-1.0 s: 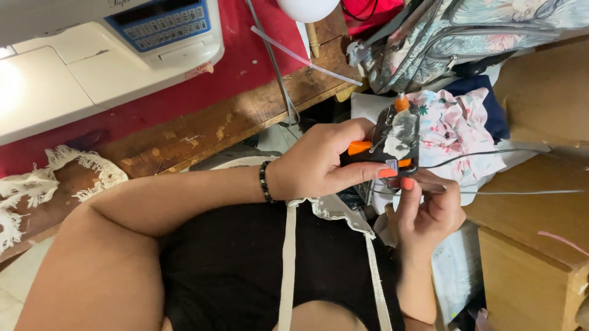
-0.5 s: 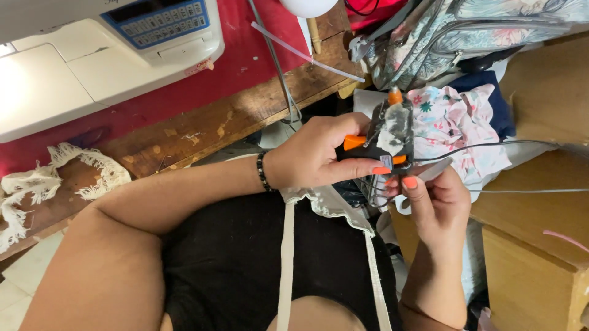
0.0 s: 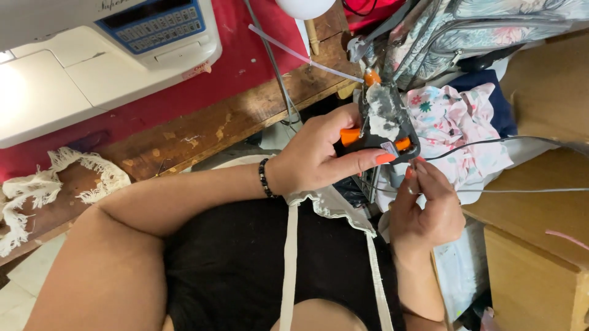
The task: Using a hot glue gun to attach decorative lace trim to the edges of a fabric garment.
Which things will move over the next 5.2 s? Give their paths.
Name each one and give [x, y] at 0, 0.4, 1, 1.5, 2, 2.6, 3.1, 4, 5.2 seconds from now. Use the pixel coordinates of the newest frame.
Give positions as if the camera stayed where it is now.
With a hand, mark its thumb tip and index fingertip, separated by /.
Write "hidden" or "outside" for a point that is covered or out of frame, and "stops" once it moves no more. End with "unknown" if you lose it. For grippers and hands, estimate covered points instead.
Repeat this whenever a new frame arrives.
black hot glue gun: [385, 124] [379, 122] [361, 94] [345, 105] [339, 99] [346, 103] [339, 92] [337, 96] [246, 107]
small metal scissors: [411, 179] [408, 175] [428, 203] [426, 231] [410, 225] [402, 215] [397, 213] [395, 238] [273, 92]
left hand: [387, 153]/[376, 134] [385, 150]/[366, 137] [354, 118]/[367, 122] [338, 99]/[352, 133] [331, 89]/[345, 120] [336, 97]/[353, 129] [329, 84]/[344, 115] [328, 92]/[337, 129] [232, 115]/[268, 125]
right hand: [415, 167]/[416, 173] [413, 164]/[414, 176] [433, 205]/[429, 202] [428, 230]/[428, 220] [410, 224]/[410, 216] [402, 218]/[403, 213] [397, 216]/[396, 210] [395, 235]/[390, 236] [276, 53]/[279, 38]

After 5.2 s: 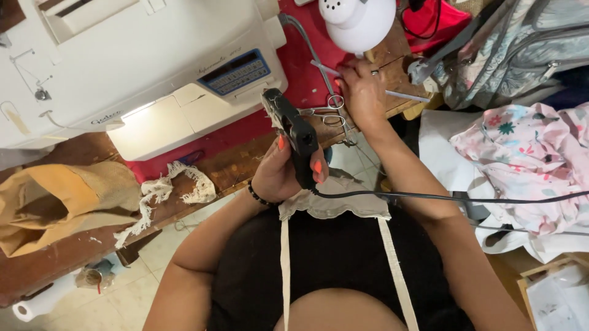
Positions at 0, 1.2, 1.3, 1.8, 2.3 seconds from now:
black hot glue gun: [296, 133] [372, 135] [371, 137] [372, 135] [368, 131]
long translucent glue stick: [368, 86] [549, 142] [542, 142] [525, 137] [563, 136]
left hand: [285, 140]/[315, 149] [359, 134]/[395, 146] [358, 136]/[393, 151] [357, 137]/[395, 145] [354, 133]/[386, 144]
right hand: [337, 82]/[340, 69] [560, 117]/[568, 97] [565, 121]/[582, 99] [569, 119]/[583, 99] outside

